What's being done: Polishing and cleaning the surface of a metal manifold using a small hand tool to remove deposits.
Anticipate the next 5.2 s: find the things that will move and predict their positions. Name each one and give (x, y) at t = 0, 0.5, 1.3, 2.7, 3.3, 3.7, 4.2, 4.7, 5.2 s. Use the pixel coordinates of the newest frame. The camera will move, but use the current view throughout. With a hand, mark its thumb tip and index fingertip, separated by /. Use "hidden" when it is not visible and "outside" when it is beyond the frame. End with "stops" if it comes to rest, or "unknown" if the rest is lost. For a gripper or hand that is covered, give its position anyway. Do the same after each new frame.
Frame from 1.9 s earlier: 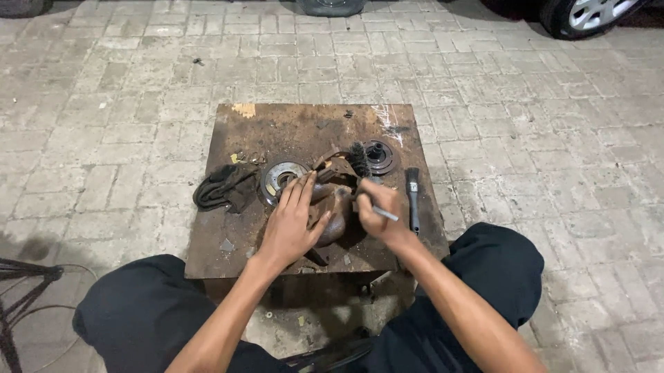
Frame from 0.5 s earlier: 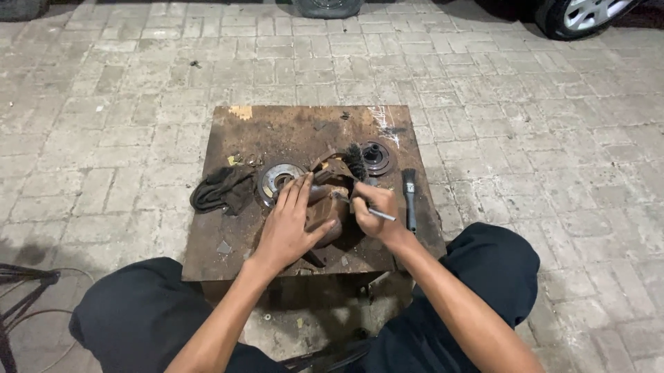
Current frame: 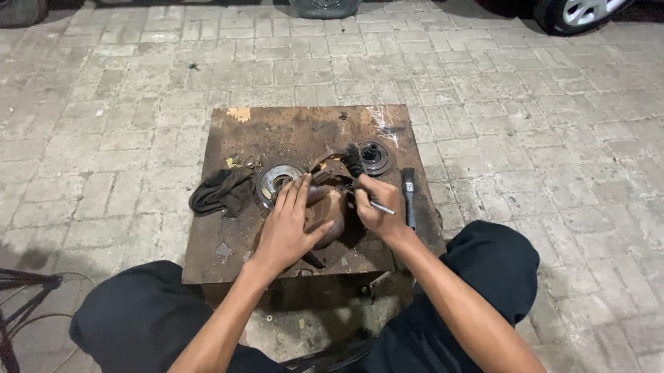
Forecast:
small wire brush with thin silver handle: (372, 203) (370, 208) (370, 209) (372, 206) (356, 224) (355, 222) (359, 220) (365, 212) (370, 209)
right hand: (364, 186)/(363, 198) (358, 192)/(360, 203) (359, 192)/(361, 203) (362, 190)/(365, 201) (339, 212)/(344, 218) (343, 208)/(345, 216) (346, 205)/(348, 213) (355, 196)/(359, 205) (361, 192)/(360, 202)

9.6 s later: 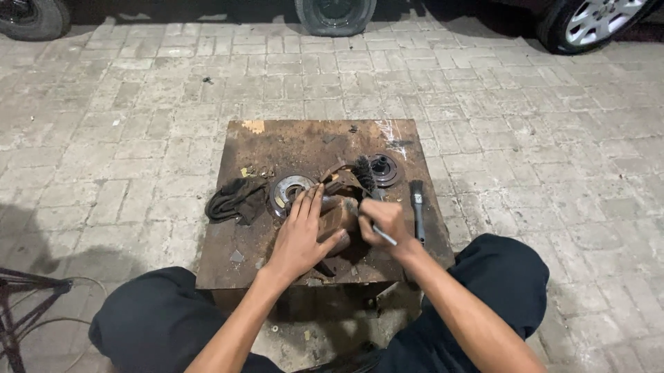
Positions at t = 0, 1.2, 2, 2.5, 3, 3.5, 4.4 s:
right hand: (362, 212)/(365, 221) (354, 222)/(356, 228) (355, 218)/(357, 227) (373, 203)/(374, 212) (363, 210)/(362, 220) (370, 206)/(370, 215) (361, 210)/(366, 220)

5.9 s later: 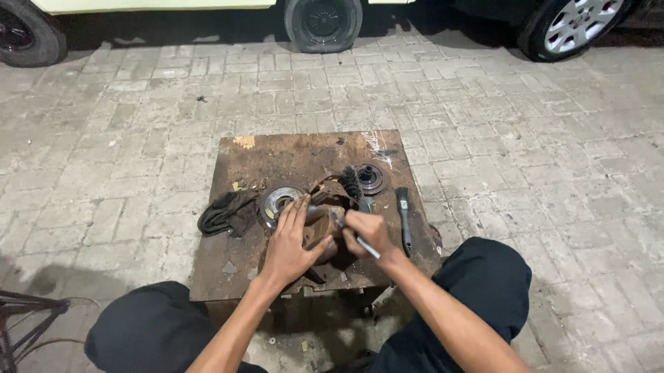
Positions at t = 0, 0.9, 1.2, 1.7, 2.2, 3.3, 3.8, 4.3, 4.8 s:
small wire brush with thin silver handle: (357, 237) (362, 235) (362, 233) (364, 230) (367, 223) (366, 224) (367, 227) (366, 223) (361, 234)
right hand: (344, 225)/(347, 231) (351, 224)/(351, 230) (350, 220)/(351, 226) (351, 217)/(352, 223) (361, 208)/(361, 216) (356, 211)/(356, 217) (356, 212)/(358, 220) (356, 211)/(360, 218) (348, 221)/(349, 228)

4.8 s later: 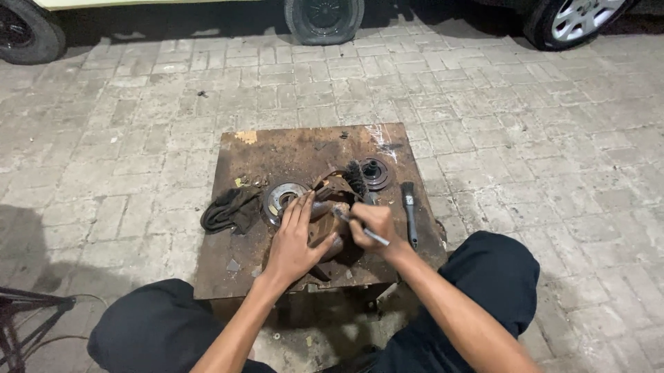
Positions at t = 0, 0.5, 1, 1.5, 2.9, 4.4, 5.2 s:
small wire brush with thin silver handle: (364, 230) (371, 219) (368, 223) (355, 233) (395, 199) (289, 211) (290, 215)
paintbrush with dark gray handle: (410, 213) (410, 213) (410, 213) (410, 213) hidden (420, 184) (372, 210)
left hand: (337, 236)/(314, 196) (335, 235)/(312, 195) (336, 234)/(313, 194) (337, 232)/(311, 193) (326, 226)/(324, 207) (306, 224)/(297, 206) (308, 226)/(302, 210)
right hand: (351, 217)/(352, 223) (361, 206)/(363, 214) (356, 210)/(360, 217) (342, 220)/(346, 228) (391, 181)/(378, 187) (428, 206)/(423, 189) (366, 202)/(375, 220)

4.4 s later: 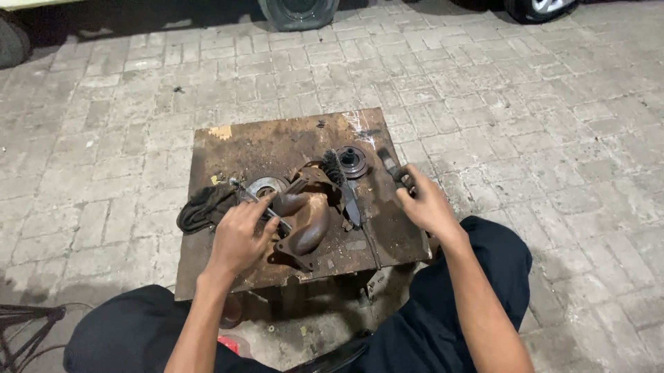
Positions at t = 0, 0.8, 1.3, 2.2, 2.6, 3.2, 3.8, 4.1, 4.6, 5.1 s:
paintbrush with dark gray handle: (397, 173) (346, 202) (339, 204) (333, 210) (321, 219) (321, 230) (335, 206) (343, 208) (362, 193) (358, 206)
right hand: (405, 194)/(400, 177) (339, 193)/(349, 211) (333, 195)/(341, 213) (334, 194)/(341, 219) (306, 207)/(317, 223) (308, 230)/(312, 229) (329, 196)/(331, 210) (341, 194)/(338, 211) (358, 176)/(351, 202) (351, 189)/(354, 218)

